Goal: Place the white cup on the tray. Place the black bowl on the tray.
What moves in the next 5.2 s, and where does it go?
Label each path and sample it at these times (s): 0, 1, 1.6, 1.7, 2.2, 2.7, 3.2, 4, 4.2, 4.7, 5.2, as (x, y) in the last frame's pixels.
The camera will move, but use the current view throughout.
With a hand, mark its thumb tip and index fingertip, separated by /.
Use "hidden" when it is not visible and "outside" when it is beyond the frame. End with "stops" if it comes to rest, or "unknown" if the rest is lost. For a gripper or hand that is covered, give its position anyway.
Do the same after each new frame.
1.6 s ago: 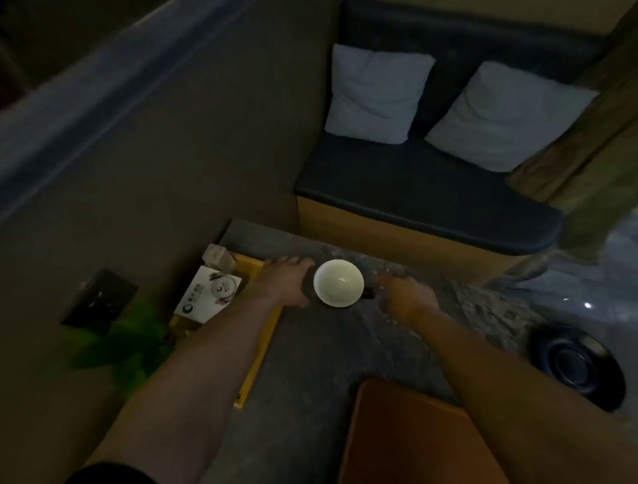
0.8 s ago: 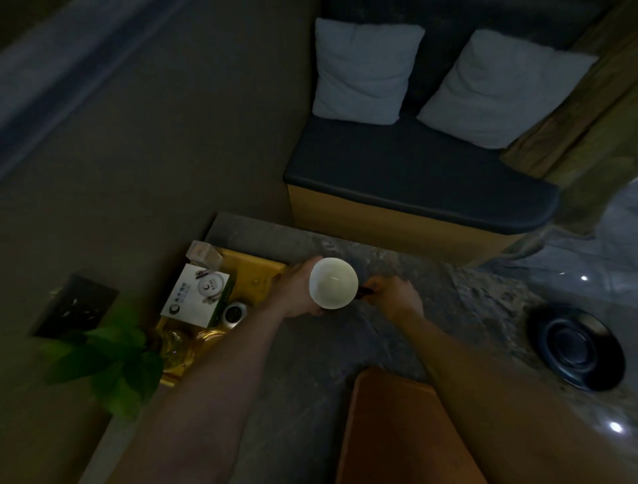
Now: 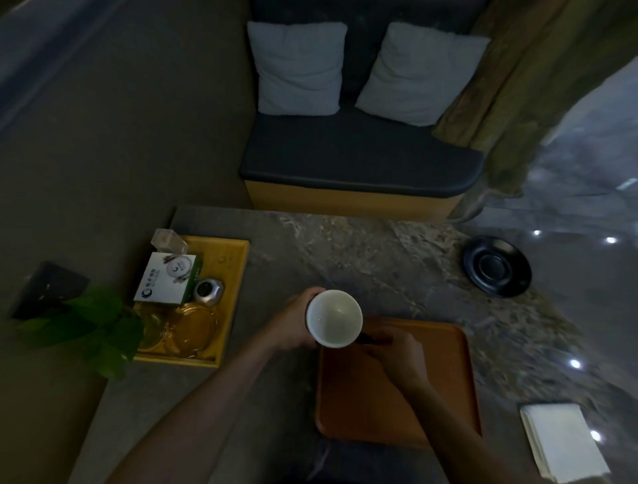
white cup with dark handle: (334, 319) (345, 332) stops
shallow black bowl: (495, 266) (495, 266) (495, 266) (495, 266) (495, 266) (495, 266) (495, 266) (495, 267) (495, 266) (500, 275) (507, 315)
left hand: (330, 344)/(326, 292) (329, 336)/(329, 300) (352, 419)/(347, 395) (373, 436)/(365, 407) (449, 443)/(447, 405) (452, 379)/(445, 352) (434, 310)/(424, 298) (480, 292)/(458, 241) (482, 296)/(458, 242) (492, 307)/(463, 250) (512, 359)/(459, 292)
right hand: (364, 350)/(358, 337) (352, 377)/(355, 369) (416, 412)/(415, 402) (451, 428)/(451, 421) (585, 477)/(568, 449) (584, 417)/(571, 399) (554, 346)/(547, 319) (512, 300)/(524, 252) (510, 299)/(525, 251) (515, 310)/(527, 257) (529, 352)/(527, 283)

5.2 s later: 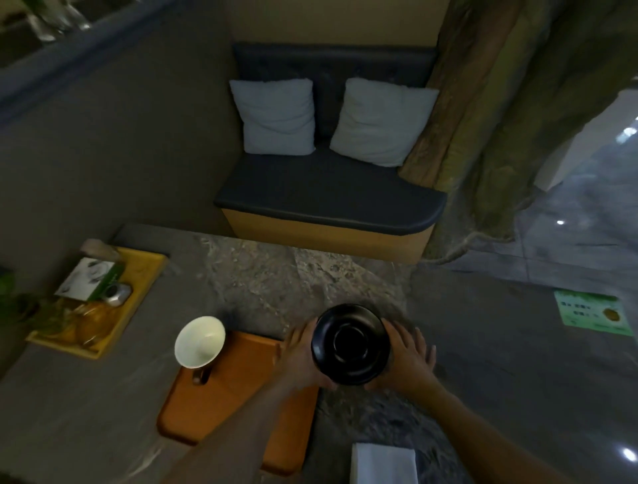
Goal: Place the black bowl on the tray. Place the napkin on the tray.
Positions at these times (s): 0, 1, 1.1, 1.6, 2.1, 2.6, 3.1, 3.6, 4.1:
shallow black bowl: (351, 344) (276, 398) (276, 396) (279, 386) stops
folded white napkin: (384, 466) (384, 466) (384, 466) (384, 466) (384, 466) (384, 466) (384, 466) (384, 466) outside
left hand: (339, 387)/(317, 317) (262, 441)/(247, 363) (261, 438)/(246, 361) (263, 427)/(249, 353) (262, 426)/(248, 352) (252, 442)/(247, 401) outside/(290, 462) (354, 483)/(350, 455) (359, 470)/(361, 439)
right hand: (362, 384)/(384, 317) (280, 440)/(314, 372) (280, 439)/(314, 371) (280, 427)/(316, 363) (283, 426)/(325, 371) (296, 450)/(313, 415) outside/(383, 454) outside/(413, 445) outside/(404, 440)

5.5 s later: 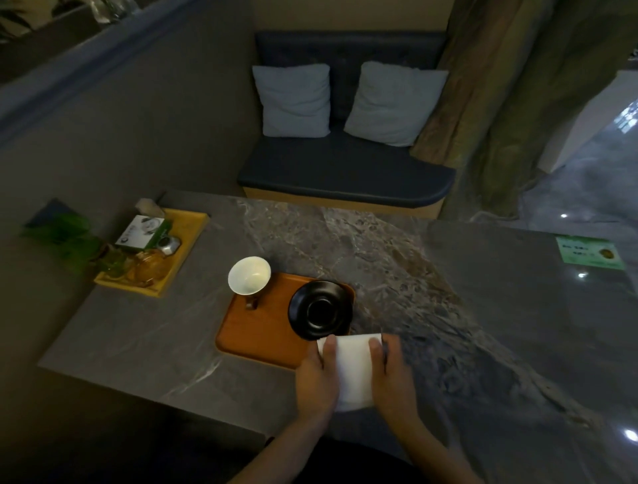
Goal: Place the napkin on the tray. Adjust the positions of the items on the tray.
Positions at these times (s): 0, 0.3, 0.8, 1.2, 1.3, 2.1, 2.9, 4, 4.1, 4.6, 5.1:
folded white napkin: (353, 371) (285, 350) (238, 344) (240, 336) (242, 332) (239, 324) stops
left hand: (325, 335)/(332, 348) (268, 320)/(274, 331) (223, 339)/(225, 327) (226, 331)/(230, 314) (230, 326)/(232, 310) (226, 343)/(240, 318) (221, 302)/(223, 288) (248, 303)/(242, 264) (243, 303)/(243, 261) (243, 300)/(250, 261) (244, 298)/(250, 260)
right hand: (370, 342)/(371, 342) (313, 327)/(310, 330) (253, 344)/(263, 328) (250, 346)/(264, 326) (253, 341)/(269, 321) (246, 349)/(259, 306) (246, 316)/(266, 293) (247, 297)/(267, 258) (250, 295)/(271, 264) (273, 289)/(275, 283) (281, 289)/(281, 282)

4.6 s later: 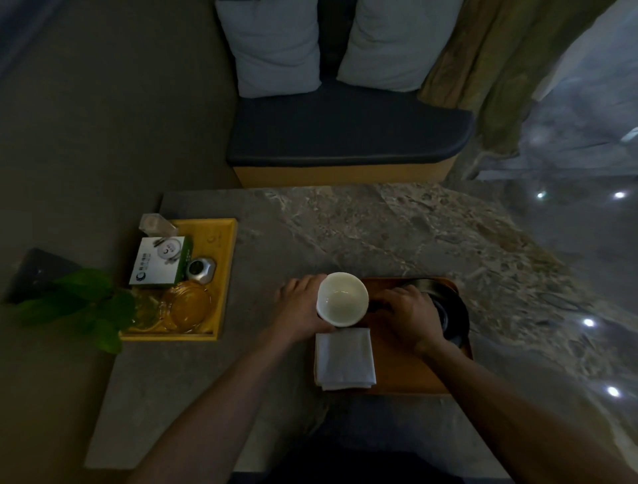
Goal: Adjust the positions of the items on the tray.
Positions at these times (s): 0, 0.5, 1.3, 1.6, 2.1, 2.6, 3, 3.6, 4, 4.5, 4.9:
shallow black bowl: (440, 312) (440, 312) (440, 312) (440, 312) (440, 312) (440, 312) (440, 312) (432, 317) (432, 329) (430, 337) (429, 337)
left hand: (339, 328)/(326, 275) (340, 326)/(328, 275) (339, 325)/(327, 276) (339, 326)/(326, 275) (333, 343)/(323, 326) (385, 367)/(376, 347) (414, 355)/(395, 317) (423, 352)/(391, 301) (419, 364)/(391, 311) (419, 376)/(379, 325) (415, 372)/(379, 321)
right hand: (374, 307)/(370, 297) (381, 304)/(374, 294) (381, 302)/(375, 294) (379, 304)/(375, 295) (397, 347)/(401, 323) (456, 360)/(449, 343) (467, 354)/(468, 306) (450, 347)/(453, 292) (449, 363)/(454, 308) (456, 371)/(468, 314) (456, 369)/(464, 317)

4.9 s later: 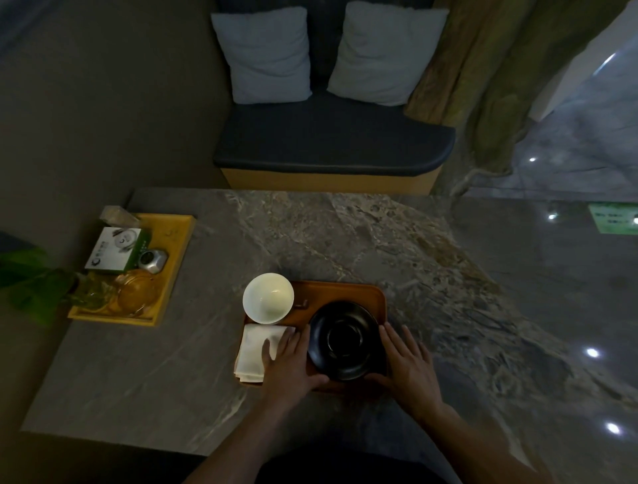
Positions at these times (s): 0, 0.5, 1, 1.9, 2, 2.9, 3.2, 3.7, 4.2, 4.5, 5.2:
left hand: (328, 373)/(304, 322) (323, 370)/(302, 319) (320, 368)/(301, 317) (318, 369)/(301, 318) (318, 369)/(301, 318) (242, 382)/(250, 350) (240, 374)/(249, 343) (243, 374)/(253, 332) (247, 374)/(254, 333) stops
right hand: (365, 374)/(383, 325) (362, 369)/(379, 325) (360, 368)/(377, 327) (360, 372)/(378, 330) (360, 371)/(379, 330) (296, 400)/(307, 373) (270, 383)/(284, 340) (274, 378)/(282, 331) (277, 377)/(283, 333) (280, 379)/(285, 334) (281, 370)/(279, 328)

